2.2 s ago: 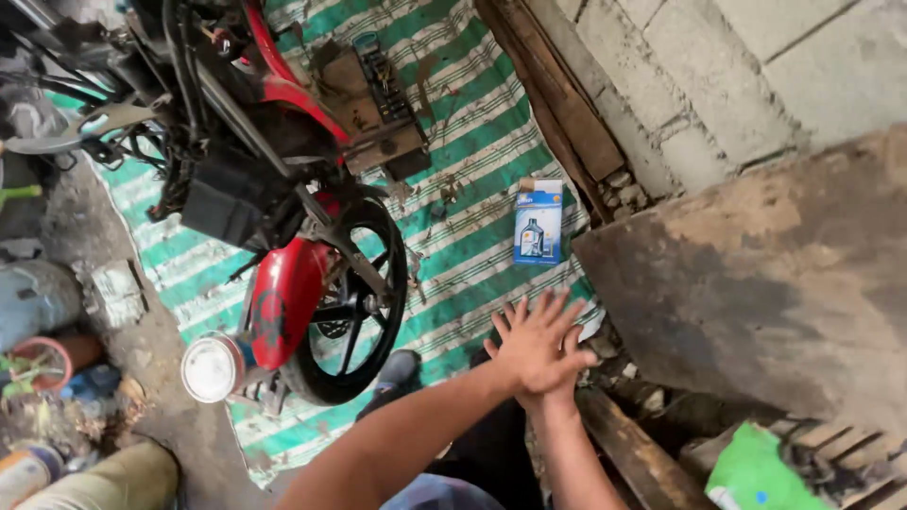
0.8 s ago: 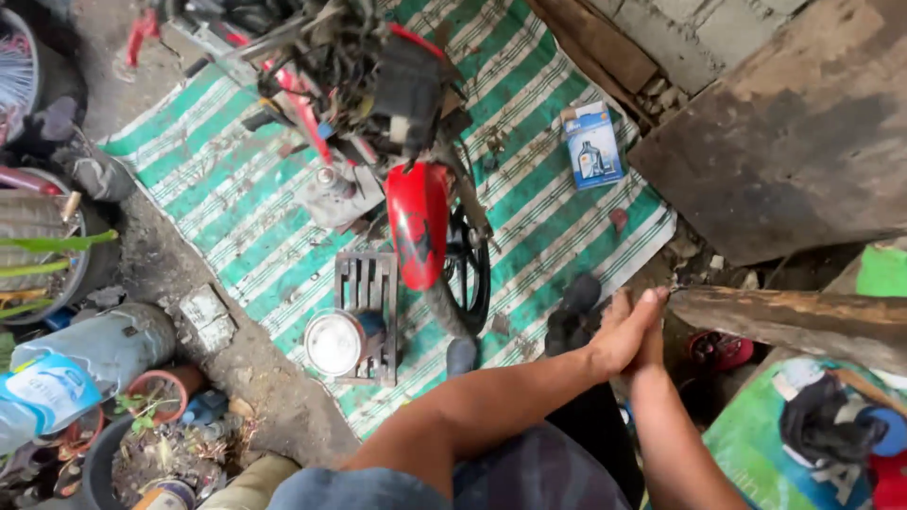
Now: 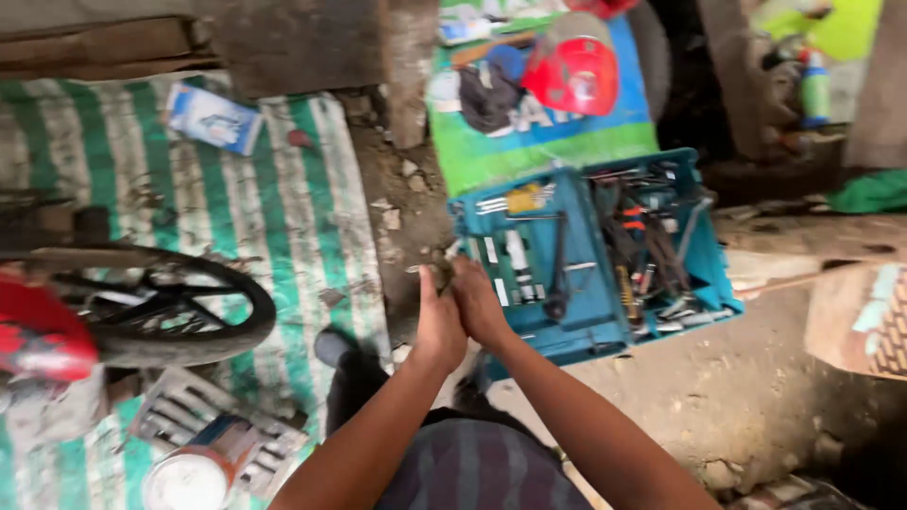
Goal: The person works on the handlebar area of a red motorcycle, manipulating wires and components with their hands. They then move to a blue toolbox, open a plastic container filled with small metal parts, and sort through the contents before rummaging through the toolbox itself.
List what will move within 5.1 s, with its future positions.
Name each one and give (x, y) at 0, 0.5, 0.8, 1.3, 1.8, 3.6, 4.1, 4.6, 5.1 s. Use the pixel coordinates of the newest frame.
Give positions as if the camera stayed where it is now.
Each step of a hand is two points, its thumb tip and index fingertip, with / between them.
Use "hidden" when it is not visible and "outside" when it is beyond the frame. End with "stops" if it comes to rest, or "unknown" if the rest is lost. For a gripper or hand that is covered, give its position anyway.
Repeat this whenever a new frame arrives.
translucent plastic jar of metal parts: hidden hidden hidden hidden hidden (602, 118) (593, 142) outside outside
round yellowish jar lid: hidden hidden hidden hidden hidden (588, 95) (574, 120) (742, 141) outside
left hand: (432, 263)/(449, 252) (482, 285)/(467, 318) (552, 302)/(585, 326) (510, 315)/(511, 329) (771, 441)/(742, 411) unknown
right hand: (456, 279)/(450, 261) (592, 325)/(550, 294) (579, 324)/(588, 302) (668, 463)/(680, 472) (757, 471)/(744, 459) (600, 114)/(588, 81) (582, 128)/(566, 104) outside outside

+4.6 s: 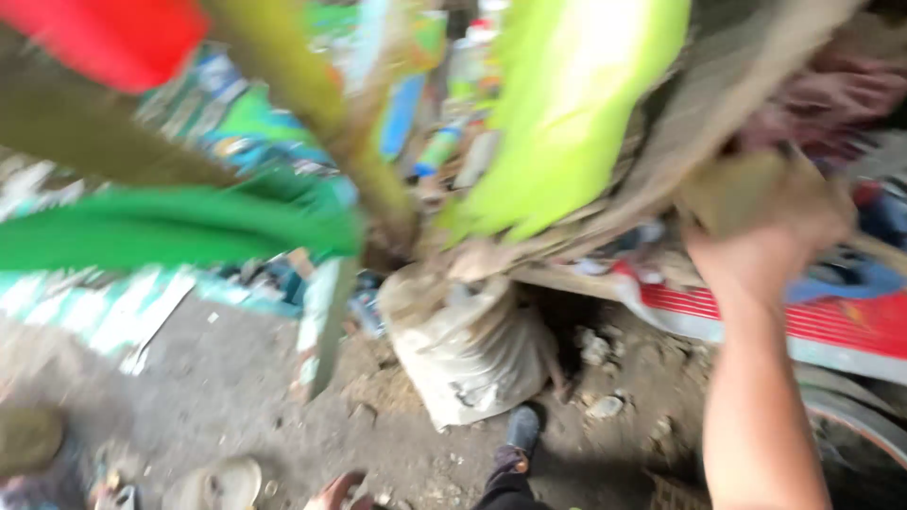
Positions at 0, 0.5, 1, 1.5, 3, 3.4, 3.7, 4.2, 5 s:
translucent plastic jar of metal parts: (731, 194) outside outside (115, 419) (122, 99) (92, 52) (92, 39) (93, 20) (116, 31)
round yellowish jar lid: (384, 246) outside outside outside outside stops
left hand: (378, 495)/(372, 470) outside/(376, 499) outside (102, 386)/(177, 356) outside/(164, 43) outside outside outside outside
right hand: (685, 221)/(772, 157) outside/(449, 480) outside (48, 483)/(90, 351) (262, 228)/(301, 222) (260, 244)/(287, 241) (256, 235)/(285, 233) outside outside

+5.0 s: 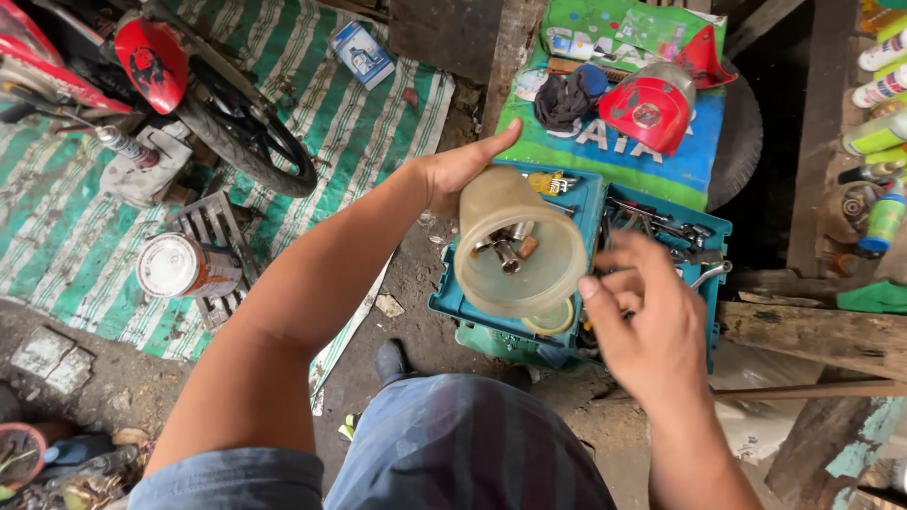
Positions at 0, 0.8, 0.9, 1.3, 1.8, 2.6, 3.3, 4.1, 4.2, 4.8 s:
translucent plastic jar of metal parts: (517, 242) (534, 187) (543, 180) (548, 171) (556, 168) (531, 150) (535, 174) (535, 190) (534, 189) (545, 154)
left hand: (516, 123)/(530, 184) (455, 134)/(514, 141) (461, 124)/(521, 132) (474, 97)/(547, 116) (505, 75)/(549, 105) (493, 87)/(530, 116) (494, 90)/(526, 124) (516, 84)/(536, 135) (514, 85)/(535, 134) (457, 101)/(525, 112)
right hand: (580, 287)/(602, 240) (533, 240)/(545, 207) (537, 233)/(552, 195) (543, 229)/(558, 189) (530, 227)/(533, 190) (548, 180)/(517, 163) (585, 207)/(577, 201) (581, 225)/(592, 179) (582, 224)/(580, 180) (577, 206)/(565, 180)

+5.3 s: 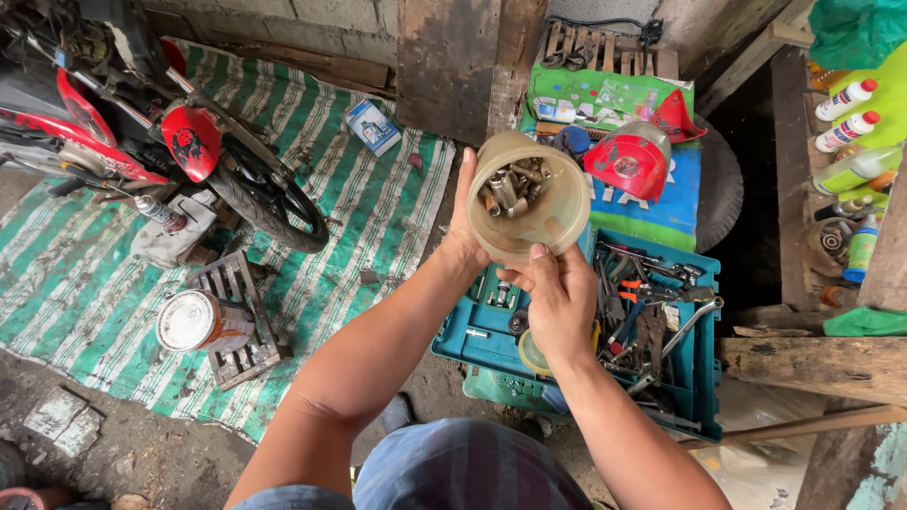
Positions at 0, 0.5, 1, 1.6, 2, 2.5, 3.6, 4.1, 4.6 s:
translucent plastic jar of metal parts: (527, 198) (530, 199) (535, 180) (552, 180) (548, 171) (546, 170) (522, 186) (527, 182) (518, 171)
left hand: (460, 149)/(524, 157) (470, 138)/(531, 152) (483, 116)/(523, 131) (502, 102)/(529, 121) (493, 102)/(534, 121) (496, 98)/(538, 118) (519, 97)/(514, 136) (472, 126)/(516, 149) (474, 135)/(514, 146)
right hand: (545, 247)/(536, 224) (540, 258)/(532, 233) (534, 243)/(525, 221) (548, 235)/(536, 214) (536, 234)/(522, 218) (531, 235)/(517, 218) (516, 237)/(503, 224) (499, 231)/(484, 228) (500, 195)/(508, 193)

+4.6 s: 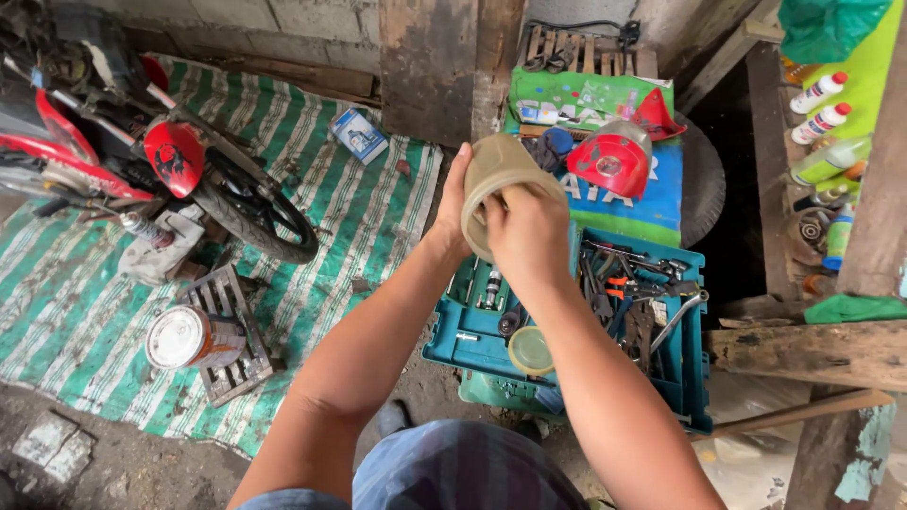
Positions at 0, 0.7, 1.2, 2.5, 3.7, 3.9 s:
translucent plastic jar of metal parts: (507, 180) (504, 201) (501, 213) (507, 193) (529, 187) (522, 187)
small metal socket: hidden (521, 209) (575, 234) hidden hidden hidden
left hand: (462, 145)/(502, 155) (458, 154)/(495, 169) (460, 150)/(495, 172) (483, 111)/(499, 153) (467, 132)/(520, 153) (463, 135)/(517, 154)
right hand: (488, 204)/(496, 202) (535, 219)/(526, 209) (563, 237)/(567, 221) (538, 243)/(526, 234) (535, 248)/(524, 234) (530, 249)/(519, 236)

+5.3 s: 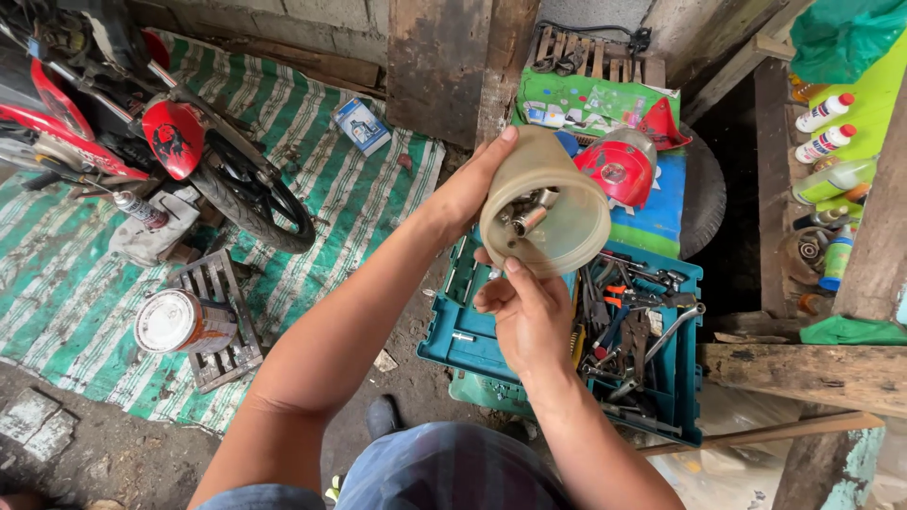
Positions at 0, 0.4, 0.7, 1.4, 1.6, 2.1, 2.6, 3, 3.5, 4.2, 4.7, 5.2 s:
translucent plastic jar of metal parts: (543, 203) (531, 198) (523, 197) (531, 201) (532, 200) (551, 190) (541, 196) (531, 215) (531, 214) (545, 207) (544, 197) (558, 193)
left hand: (521, 121)/(501, 139) (494, 123)/(512, 147) (492, 116)/(526, 148) (502, 125)/(507, 140) (503, 124)/(507, 137) (528, 124)/(507, 130) (460, 142)/(503, 157) (469, 178)/(519, 188) (478, 156)/(527, 176) (514, 123)/(539, 164) (519, 107)/(536, 161) (551, 118)/(539, 163)
right hand: (514, 258)/(503, 240) (505, 259)/(493, 240) (498, 261)/(486, 241) (506, 261)/(487, 243) (507, 260)/(487, 245) (529, 242)/(515, 227) (514, 248)/(503, 228) (500, 263)/(499, 241) (517, 276)/(516, 251) (520, 257)/(504, 244) (516, 254)/(500, 236) (524, 247)/(510, 235)

